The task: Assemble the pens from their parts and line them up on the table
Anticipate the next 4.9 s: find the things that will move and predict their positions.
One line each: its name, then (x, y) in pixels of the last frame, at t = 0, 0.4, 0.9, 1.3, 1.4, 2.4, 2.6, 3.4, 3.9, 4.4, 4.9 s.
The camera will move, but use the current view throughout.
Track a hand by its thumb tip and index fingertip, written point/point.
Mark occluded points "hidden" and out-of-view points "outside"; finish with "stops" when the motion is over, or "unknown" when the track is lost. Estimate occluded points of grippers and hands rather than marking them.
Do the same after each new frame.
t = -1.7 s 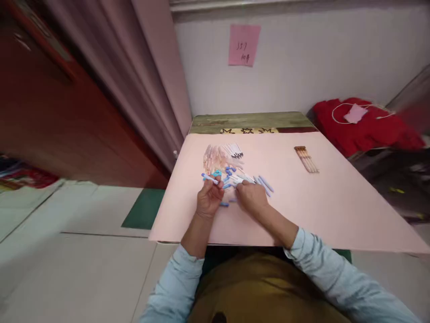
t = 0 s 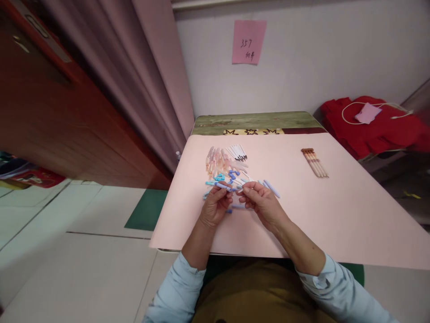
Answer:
light blue pen barrel: (224, 187) (225, 189) (225, 189) (225, 190) (225, 190) (219, 187) (219, 187) (206, 184) (209, 184) (212, 185) (216, 185)
left hand: (226, 190)/(226, 186) (229, 191)/(227, 187) (229, 192)/(228, 189) (229, 193)/(228, 189) (229, 193)/(227, 190) (222, 188)/(221, 185) (222, 188)/(222, 185) (207, 183)/(207, 182) (211, 183)/(211, 183) (218, 186)/(217, 185) (218, 185)/(217, 184)
right hand: (244, 189)/(243, 189) (238, 193)/(241, 191) (236, 194)/(238, 193) (235, 195)/(235, 193) (234, 196)/(235, 193) (261, 194)/(259, 193) (255, 199)/(252, 199) (241, 197)/(240, 198) (228, 194)/(229, 195) (248, 195)/(247, 196) (248, 198)/(242, 195)

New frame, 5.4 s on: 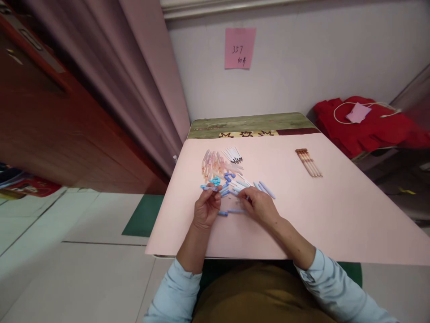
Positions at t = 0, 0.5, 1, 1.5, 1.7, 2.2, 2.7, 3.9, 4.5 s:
light blue pen barrel: (211, 188) (211, 188) (217, 189) (217, 191) (217, 191) (217, 191) (219, 190) stops
left hand: (213, 189)/(213, 187) (213, 189)/(213, 187) (219, 191)/(219, 189) (221, 194)/(220, 190) (220, 193)/(219, 190) (220, 192)/(218, 188) (223, 192)/(221, 188) stops
right hand: (244, 199)/(239, 198) (244, 202)/(242, 200) (238, 191)/(238, 188) (230, 194)/(230, 192) (230, 195)/(232, 194) (235, 193)/(236, 192) (239, 190)/(241, 191) (238, 195)/(241, 195) (241, 193)/(244, 195)

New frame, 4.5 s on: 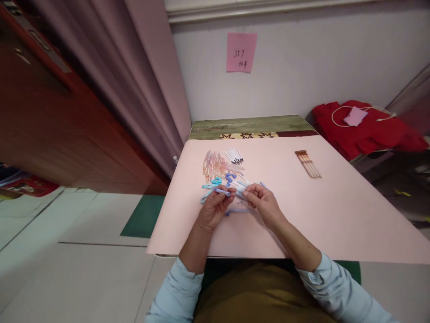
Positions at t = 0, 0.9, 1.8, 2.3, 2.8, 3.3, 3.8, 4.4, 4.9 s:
light blue pen barrel: (223, 192) (227, 192) (224, 191) (225, 192) (227, 193) (227, 194) (227, 195) (230, 195) (234, 191)
right hand: (243, 193)/(246, 195) (240, 195)/(244, 190) (240, 191)/(242, 188) (243, 194)/(246, 191) (241, 194)/(244, 191) (240, 196)/(241, 194) (237, 197)/(233, 197) (232, 200)/(231, 194) (242, 190)/(242, 188)

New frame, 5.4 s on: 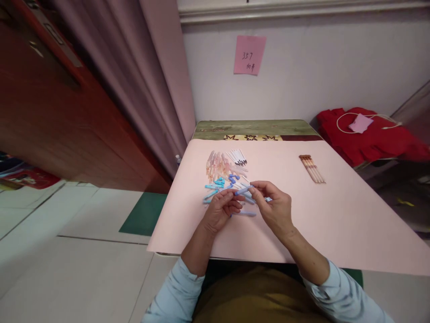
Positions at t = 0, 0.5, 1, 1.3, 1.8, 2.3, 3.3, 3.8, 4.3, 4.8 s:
light blue pen barrel: (243, 190) (242, 191) (244, 193) (244, 194) (245, 193) (242, 197) (215, 185) (215, 186) (223, 189) (231, 194)
left hand: (234, 194)/(238, 192) (237, 196)/(238, 194) (237, 198)/(236, 195) (238, 200)/(237, 196) (232, 190)/(239, 190) (241, 201)/(242, 198) (217, 187)/(216, 185) (221, 188)/(219, 185) (228, 191)/(227, 188) (236, 197)/(234, 193)
right hand: (252, 189)/(251, 185) (248, 193)/(248, 190) (252, 187)/(250, 188) (249, 190)/(248, 192) (253, 190)/(252, 188) (244, 197)/(246, 199) (273, 204)/(270, 205) (263, 204)/(261, 205) (264, 196)/(264, 199) (253, 188)/(250, 188)

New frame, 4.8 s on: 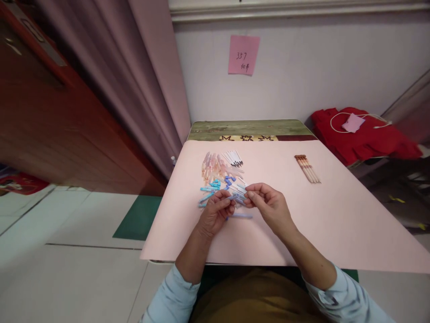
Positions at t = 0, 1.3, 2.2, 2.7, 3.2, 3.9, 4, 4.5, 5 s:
light blue pen barrel: (227, 197) (231, 203) (220, 191) (219, 190) (219, 192) (219, 192) (217, 192) (216, 189) (232, 194)
white pen refill: hidden hidden hidden hidden hidden hidden hidden (256, 197) (264, 193)
left hand: (232, 201)/(229, 197) (233, 205)/(232, 203) (219, 193)/(219, 189) (217, 192)/(218, 189) (217, 192)/(219, 189) (221, 193)/(220, 189) (218, 192)/(217, 189) (213, 188)/(216, 186) (233, 192)/(235, 194)
right hand: (248, 192)/(246, 192) (240, 206)/(237, 201) (266, 209)/(263, 209) (262, 206)/(261, 206) (263, 207)/(263, 209) (262, 207)/(262, 208) (263, 206)/(263, 209) (271, 206)/(269, 209) (279, 198)/(278, 205)

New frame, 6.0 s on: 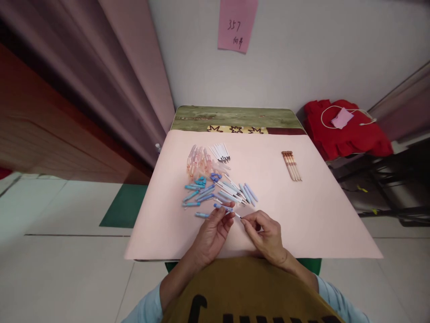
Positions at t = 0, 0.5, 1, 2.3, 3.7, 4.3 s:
light blue pen barrel: (223, 207) (208, 194) (208, 191) (211, 193) (212, 195) (221, 200)
white pen refill: (236, 214) (219, 196) (222, 194) (225, 197) (224, 200) (231, 205)
pale blue pen tube: (247, 196) (248, 195) (248, 203) (246, 204) (240, 209) (238, 209)
left hand: (225, 208)/(227, 205) (208, 196)/(209, 193) (209, 192)/(210, 188) (213, 193)/(214, 190) (219, 196)/(220, 194) (229, 204)/(230, 200)
right hand: (246, 221)/(245, 224) (257, 198)/(256, 198) (258, 209)/(255, 209) (256, 209)/(253, 209) (246, 216)/(244, 217) (242, 217)/(238, 216)

